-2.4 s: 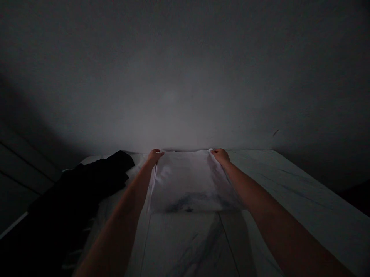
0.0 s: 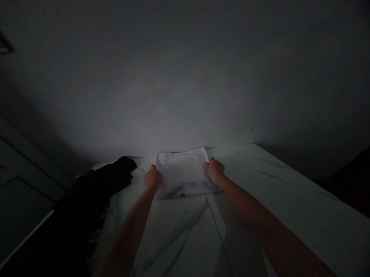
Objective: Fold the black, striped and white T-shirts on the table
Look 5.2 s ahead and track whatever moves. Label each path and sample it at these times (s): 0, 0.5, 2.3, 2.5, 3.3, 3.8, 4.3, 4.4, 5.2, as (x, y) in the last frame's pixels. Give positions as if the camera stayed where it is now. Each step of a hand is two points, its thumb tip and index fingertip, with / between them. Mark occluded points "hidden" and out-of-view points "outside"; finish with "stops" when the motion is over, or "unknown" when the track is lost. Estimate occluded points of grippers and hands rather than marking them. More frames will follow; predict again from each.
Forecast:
white T-shirt: (184, 174) (210, 174) (213, 177) stops
black T-shirt: (75, 219) (75, 219) (75, 219) (52, 222) (88, 220) (107, 245) (122, 242) (112, 238) (56, 191)
left hand: (157, 172)/(155, 168) (180, 169)/(183, 164) (111, 176)/(113, 171) (93, 180)/(94, 176) (59, 231)/(67, 227) (119, 188)/(125, 182) (120, 195)/(122, 190) (105, 180)/(102, 179) outside
right hand: (207, 163)/(210, 162) (240, 161)/(244, 162) (176, 196)/(178, 179) (172, 196)/(176, 181) (109, 200)/(112, 192) (82, 219)/(76, 221) (119, 217)/(128, 215) (115, 205)/(113, 217) (46, 88)/(69, 90)

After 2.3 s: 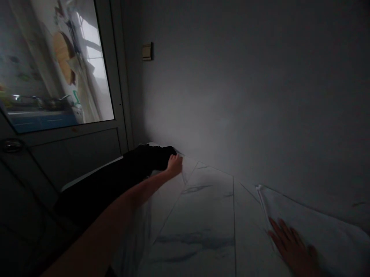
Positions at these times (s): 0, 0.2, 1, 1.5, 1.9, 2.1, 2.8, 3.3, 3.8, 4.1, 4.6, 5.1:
black T-shirt: (113, 185) (110, 182) (149, 204) (163, 248) (170, 248) (170, 243) (191, 176) (212, 118) (192, 247) (189, 234) (197, 221) (200, 218)
left hand: (181, 167)/(183, 162) (159, 160)/(159, 156) (211, 243)/(213, 240) (202, 191)/(205, 187) (205, 202)/(207, 197) (216, 183)/(211, 179) (187, 35)/(175, 37) (183, 55)/(180, 63) unknown
right hand: (268, 241)/(264, 218) (265, 239)/(261, 218) (200, 204)/(195, 192) (217, 232)/(206, 229) (240, 248)/(235, 243) (244, 230)/(228, 240) (334, 68)/(331, 81) (366, 93)/(348, 107) unknown

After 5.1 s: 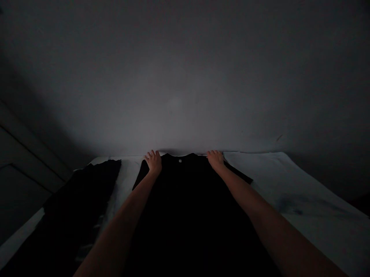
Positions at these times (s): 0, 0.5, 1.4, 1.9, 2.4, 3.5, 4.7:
black T-shirt: (188, 219) (183, 239) (183, 239) (183, 239) (183, 239) (183, 239) (169, 231)
left hand: (160, 159)/(159, 154) (148, 170)/(149, 163) outside/(159, 264) outside unknown
right hand: (206, 156)/(205, 155) (205, 167)/(208, 160) outside/(200, 251) outside outside/(223, 251) (189, 164)/(191, 159) (131, 180)/(135, 170)

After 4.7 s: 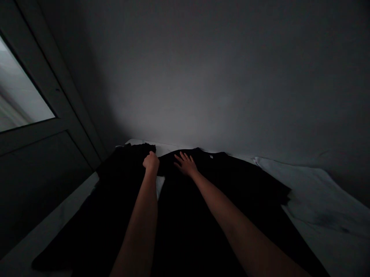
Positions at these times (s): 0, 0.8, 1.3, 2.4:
black T-shirt: (205, 215) (214, 215) hidden (237, 215)
left hand: (153, 158)/(153, 156) (188, 164)/(188, 155) (234, 171)/(231, 165) (270, 183)/(270, 173)
right hand: (174, 163)/(175, 155) (231, 168)/(228, 160) unknown

